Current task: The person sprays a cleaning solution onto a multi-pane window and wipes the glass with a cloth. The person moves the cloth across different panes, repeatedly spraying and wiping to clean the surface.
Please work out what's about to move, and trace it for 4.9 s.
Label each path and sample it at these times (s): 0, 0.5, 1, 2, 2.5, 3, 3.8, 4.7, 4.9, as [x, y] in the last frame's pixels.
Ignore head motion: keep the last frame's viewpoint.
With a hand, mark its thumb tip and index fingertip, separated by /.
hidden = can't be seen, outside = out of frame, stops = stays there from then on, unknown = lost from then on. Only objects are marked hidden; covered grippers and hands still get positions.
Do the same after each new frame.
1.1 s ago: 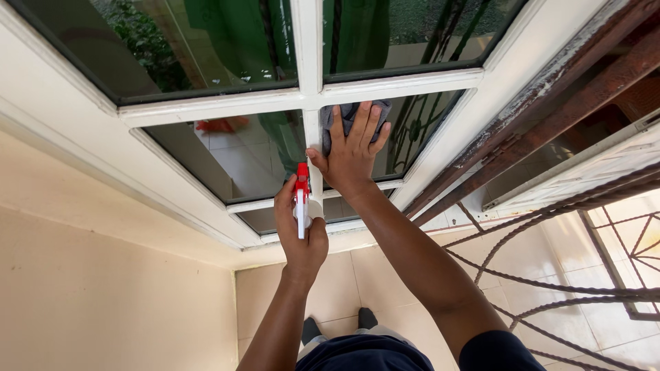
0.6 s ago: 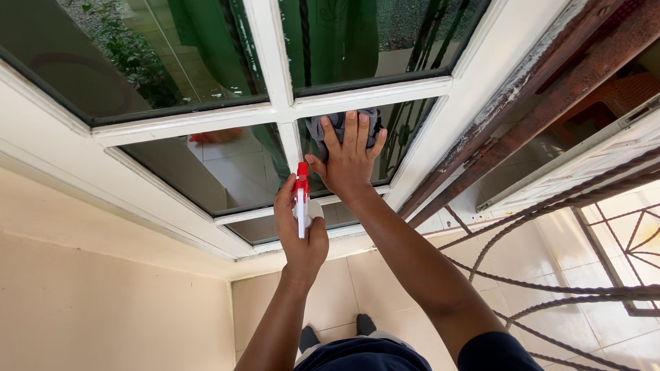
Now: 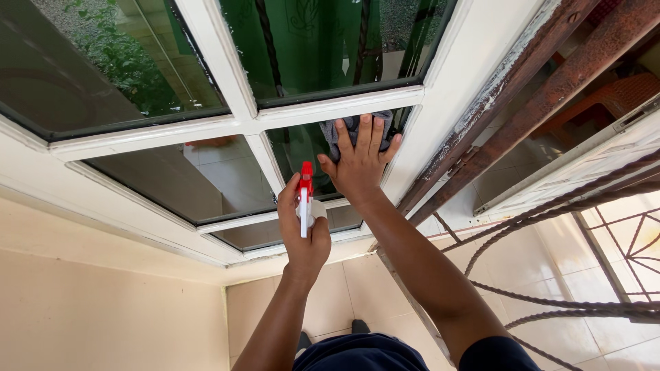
white spray bottle with red nozzle: [307, 200] [318, 198] [313, 207] [301, 221] [295, 227] [283, 230] [261, 235] [260, 229] [263, 226]
gray cleaning cloth: [357, 133] [379, 132] [378, 141] [364, 179] [362, 182] [351, 186] [313, 193] [310, 162] [312, 149]
left hand: [314, 217]/[297, 177] [325, 214]/[309, 174] [320, 222]/[304, 186] [309, 233]/[292, 202] [303, 240]/[286, 208] [291, 242]/[273, 211] [270, 246]/[251, 215] [268, 243]/[249, 209] [273, 240]/[253, 205]
right hand: [320, 154]/[341, 120] [343, 147]/[368, 116] [345, 157]/[368, 131] [338, 190]/[354, 174] [336, 194]/[353, 180] [322, 196]/[345, 181] [287, 212]/[303, 191] [279, 186]/[295, 155] [279, 175]/[299, 141]

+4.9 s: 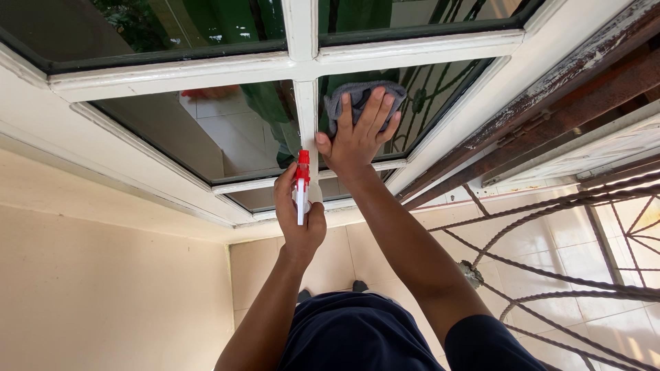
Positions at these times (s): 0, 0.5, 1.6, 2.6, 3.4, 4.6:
white spray bottle with red nozzle: [302, 190] [314, 185] [322, 197] [317, 223] [299, 245] [207, 325]
gray cleaning cloth: [363, 104] [388, 97] [396, 137] [401, 143] [367, 189] [282, 289]
left hand: [310, 205]/[294, 166] [322, 200]/[305, 161] [329, 211]/[315, 173] [326, 239]/[306, 203] [309, 258]/[287, 223] [223, 329]/[192, 300]
right hand: [322, 133]/[349, 93] [347, 121]/[378, 85] [364, 148]/[393, 129] [391, 156]/[409, 122] [357, 192]/[373, 175] [304, 281]/[300, 273]

